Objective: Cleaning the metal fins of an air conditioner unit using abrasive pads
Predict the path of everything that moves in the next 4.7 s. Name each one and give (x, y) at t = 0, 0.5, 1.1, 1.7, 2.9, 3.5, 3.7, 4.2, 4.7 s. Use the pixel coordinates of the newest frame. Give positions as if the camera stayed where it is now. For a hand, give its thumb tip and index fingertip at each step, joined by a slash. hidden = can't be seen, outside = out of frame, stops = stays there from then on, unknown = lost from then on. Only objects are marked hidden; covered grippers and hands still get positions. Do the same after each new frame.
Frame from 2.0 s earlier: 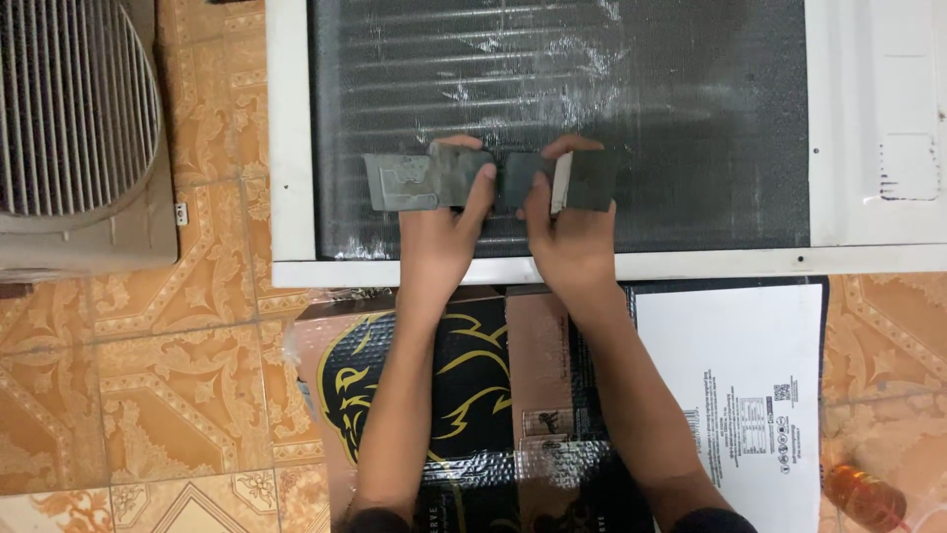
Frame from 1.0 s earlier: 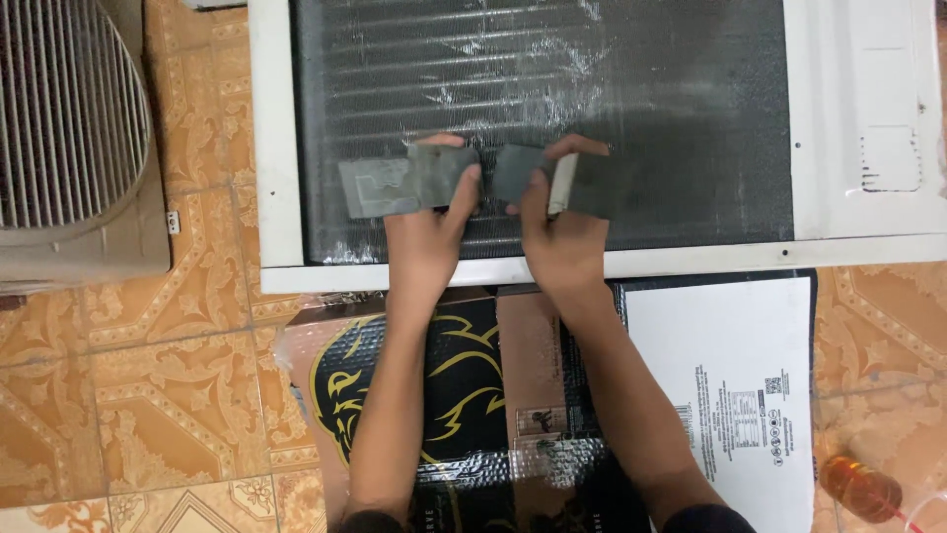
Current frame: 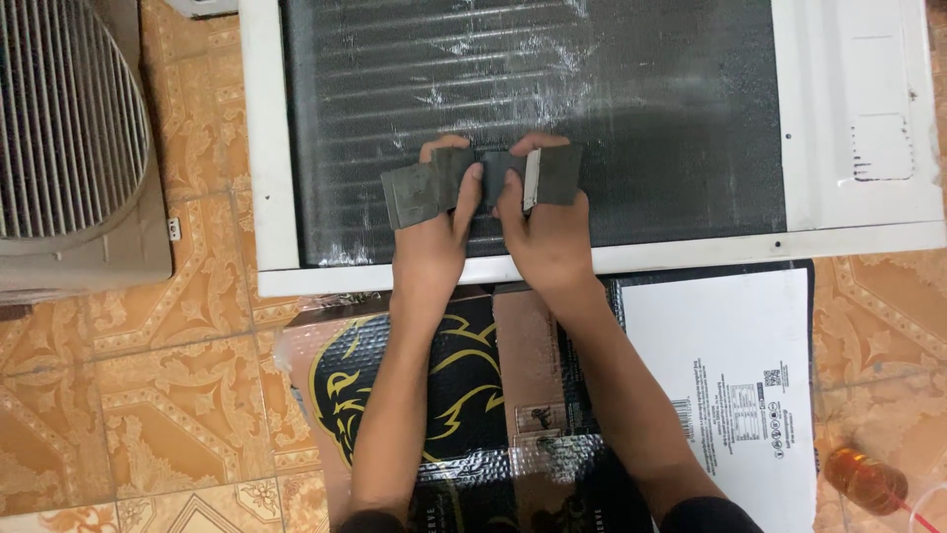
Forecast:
gray-green flat metal scraper: (431, 188) (433, 191) (426, 190) (367, 175) (427, 184) (414, 182) (419, 182) (419, 180) (373, 180)
dark metal scraper with white band: (533, 178) (528, 182) (529, 180) (593, 175) (531, 184) (537, 179) (537, 180) (512, 195) (629, 160)
left hand: (477, 170)/(471, 149) (476, 166)/(470, 144) (480, 165)/(469, 147) (421, 149)/(428, 129) (475, 177)/(471, 166) (468, 172)/(463, 155) (476, 175)/(469, 160) (475, 170)/(466, 153) (434, 152)/(431, 132)
right hand: (514, 173)/(508, 149) (515, 176)/(510, 152) (516, 174)/(510, 151) (558, 154)/(556, 144) (516, 175)/(507, 155) (521, 174)/(515, 152) (511, 171)/(513, 150) (497, 182)/(495, 162) (598, 157)/(604, 139)

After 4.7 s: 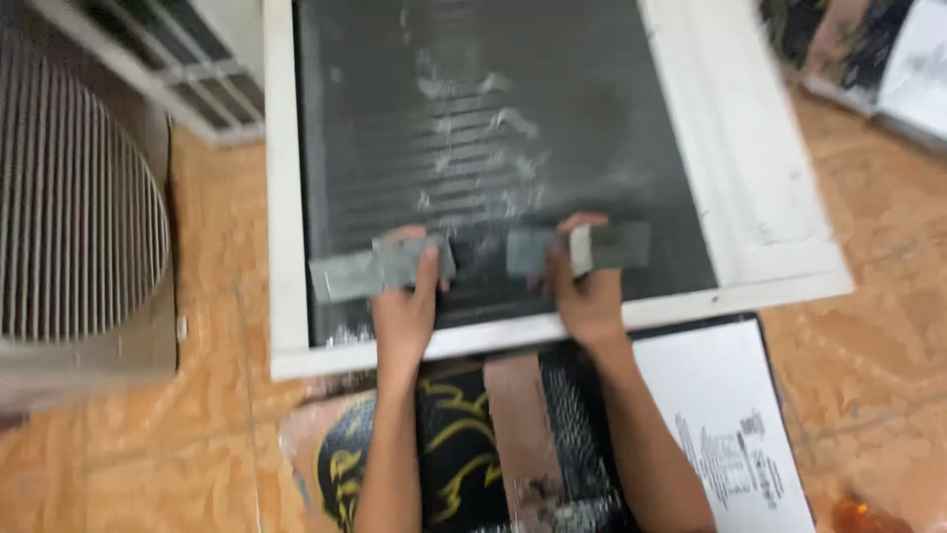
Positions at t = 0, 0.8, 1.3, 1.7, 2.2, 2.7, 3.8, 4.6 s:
gray-green flat metal scraper: (382, 268) (408, 264) (414, 267) (416, 269) (403, 272) (407, 285) (433, 267) (429, 273)
dark metal scraper with white band: (580, 247) (538, 276) (532, 280) (535, 286) (574, 276) (569, 260) (598, 248) (602, 262)
left hand: (430, 246)/(427, 231) (452, 264)/(441, 246) (456, 268)/(442, 249) (458, 270)/(445, 252) (453, 271)/(445, 254) (463, 260)/(438, 248) (499, 268)/(480, 248) (477, 272)/(458, 245)
right hand: (557, 246)/(560, 232) (522, 285)/(510, 279) (523, 303)/(506, 285) (523, 297)/(517, 277) (537, 284)/(544, 267) (578, 231)/(569, 230) (580, 232)/(595, 193) (582, 241)/(592, 222)

